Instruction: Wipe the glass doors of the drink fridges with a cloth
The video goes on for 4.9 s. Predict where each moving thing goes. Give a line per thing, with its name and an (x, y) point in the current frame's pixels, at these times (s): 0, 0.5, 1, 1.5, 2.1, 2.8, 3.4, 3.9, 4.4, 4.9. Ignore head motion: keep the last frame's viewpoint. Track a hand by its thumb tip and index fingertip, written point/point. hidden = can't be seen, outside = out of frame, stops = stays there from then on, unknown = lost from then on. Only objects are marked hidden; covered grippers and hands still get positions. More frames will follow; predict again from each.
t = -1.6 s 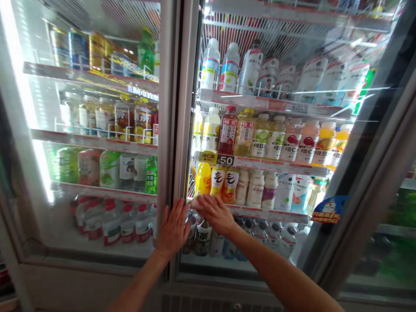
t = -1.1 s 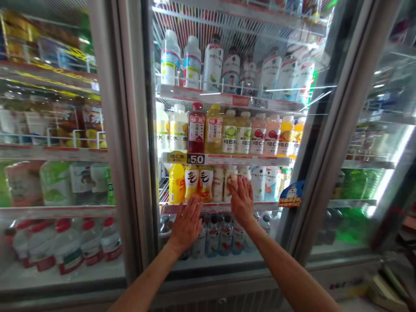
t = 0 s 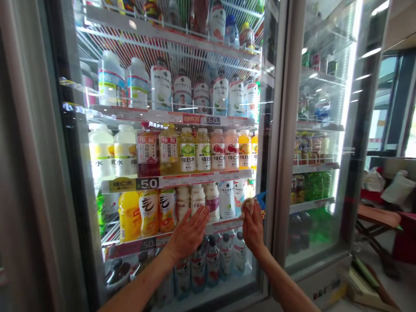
small beige cloth: (248, 205) (233, 176) (222, 157) (139, 164) (185, 177) (118, 136) (177, 168) (165, 152) (201, 151) (211, 103)
left hand: (203, 230)/(210, 215) (182, 212)/(184, 194) (113, 207)/(96, 187) (110, 211)/(100, 187) (181, 191)/(188, 176) (152, 164)/(146, 144) (160, 182)/(167, 166) (148, 165)/(150, 147) (193, 160)/(201, 145) (215, 126)/(220, 112)
right hand: (248, 213)/(248, 202) (229, 195)/(225, 183) (205, 181)/(203, 166) (153, 179)/(143, 160) (222, 170)/(225, 154) (232, 171)/(235, 156) (229, 172)/(233, 155) (229, 172)/(234, 156) (238, 171)/(244, 155) (257, 169)/(263, 153)

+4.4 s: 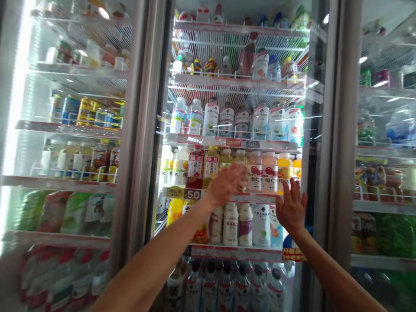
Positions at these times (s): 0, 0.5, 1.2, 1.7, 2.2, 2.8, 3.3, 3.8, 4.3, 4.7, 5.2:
small beige cloth: (243, 173) (255, 132) (317, 220) (293, 219) (240, 176) (195, 153) (223, 203) (198, 216) (188, 202) (208, 194) (230, 173)
left hand: (234, 181)/(243, 168) (257, 152)/(262, 139) (314, 226)/(329, 219) (280, 208)/(297, 202) (232, 188)/(242, 179) (194, 167)/(195, 152) (205, 198)/(214, 188) (184, 218)/(195, 212) (180, 222)/(190, 215) (200, 213)/(210, 204) (230, 197)/(238, 185)
right hand: (278, 196)/(286, 181) (302, 198)/(310, 182) (355, 214)/(366, 196) (313, 203)/(320, 185) (276, 188)/(281, 172) (252, 183)/(256, 167) (257, 188)/(257, 173) (253, 204)/(251, 190) (252, 208)/(250, 195) (256, 208)/(256, 193) (277, 217)/(279, 201)

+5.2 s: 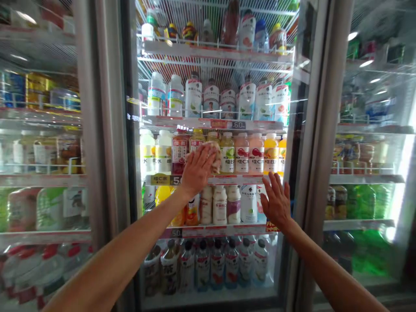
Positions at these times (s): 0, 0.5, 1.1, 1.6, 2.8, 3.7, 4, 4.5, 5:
small beige cloth: (214, 155) (271, 189) (266, 221) (206, 183) (174, 149) (225, 103) (280, 143) (286, 116) (196, 86)
left hand: (215, 179)/(223, 166) (260, 204)/(272, 195) (256, 225)/(271, 219) (197, 205)/(208, 197) (171, 162)/(172, 149) (234, 126)/(237, 112) (272, 147)/(284, 137) (283, 135)/(292, 126) (209, 106)/(206, 92)
right hand: (261, 195)/(262, 180) (292, 206)/(296, 191) (291, 220)/(293, 204) (250, 211)/(250, 195) (246, 185)/(247, 168) (290, 165)/(299, 147) (308, 168)/(319, 149) (326, 165)/(338, 146) (283, 151)/(290, 133)

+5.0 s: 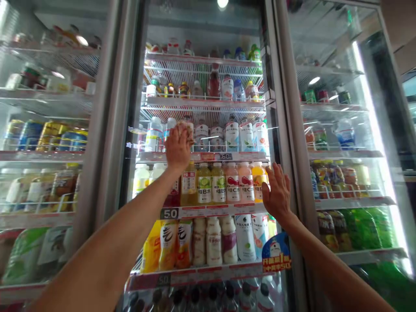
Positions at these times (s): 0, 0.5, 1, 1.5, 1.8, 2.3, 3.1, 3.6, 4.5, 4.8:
small beige cloth: (186, 131) (167, 164) (186, 229) (196, 214) (223, 223) (249, 247) (245, 212) (216, 197) (215, 256) (187, 260)
left hand: (197, 145)/(195, 134) (161, 176)/(165, 164) (169, 227)/(182, 221) (182, 226)/(194, 219) (208, 219)/(220, 212) (233, 243)/(250, 238) (239, 226)/(243, 209) (177, 239)/(172, 220) (143, 284)/(138, 264) unknown
right hand: (263, 183)/(266, 166) (230, 182)/(230, 165) (223, 195)/(220, 179) (230, 208)/(226, 192) (245, 212)/(243, 195) (268, 224)/(266, 206) (245, 233)/(245, 215) (225, 209)/(223, 197) (222, 274)/(216, 259) (198, 281)/(191, 266)

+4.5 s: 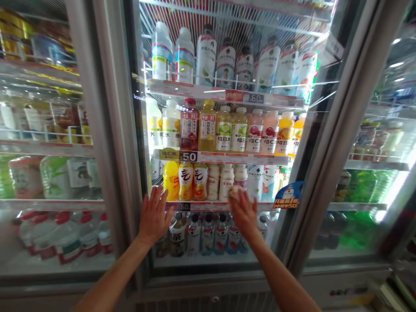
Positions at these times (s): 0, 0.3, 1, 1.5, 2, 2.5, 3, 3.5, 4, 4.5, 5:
small beige cloth: (233, 193) (209, 194) (153, 174) (194, 210) (228, 215) (286, 192) (306, 166) (242, 173) (219, 169) (187, 140) (141, 135)
right hand: (238, 206)/(236, 195) (218, 208)/(213, 198) (164, 201)/(151, 191) (206, 218)/(194, 210) (239, 218)/(232, 207) (277, 208)/(282, 196) (284, 184)/(292, 171) (252, 187)/(251, 174) (228, 177)/(222, 164) (187, 170)/(178, 157) (152, 162)/(136, 148)

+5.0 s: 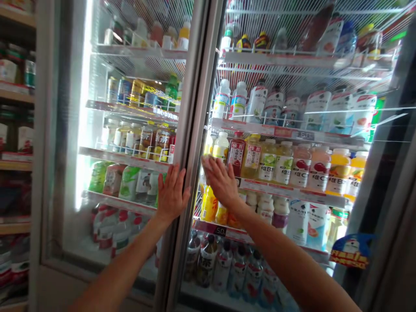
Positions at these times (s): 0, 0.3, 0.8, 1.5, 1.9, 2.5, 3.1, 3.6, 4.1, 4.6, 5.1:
small beige cloth: (207, 162) (223, 135) (237, 140) (394, 146) (389, 143) (322, 111) (236, 110) (244, 138) (293, 177) (275, 238) (295, 247)
left hand: (189, 187)/(185, 169) (199, 172)/(196, 153) (220, 158)/(218, 138) (250, 155)/(249, 137) (247, 148)/(244, 130) (231, 133)/(224, 116) (223, 138)/(222, 115) (216, 158)/(217, 139) (242, 209)/(250, 194) (251, 242)/(261, 228) (264, 253)/(272, 237)
right hand: (210, 185)/(203, 172) (222, 164)/(216, 150) (240, 161)/(233, 147) (355, 161)/(361, 147) (357, 160)/(362, 145) (312, 131)/(314, 117) (237, 127)/(232, 113) (245, 161)/(239, 148) (285, 207)/(279, 194) (289, 249)/(278, 235) (311, 263)/(310, 248)

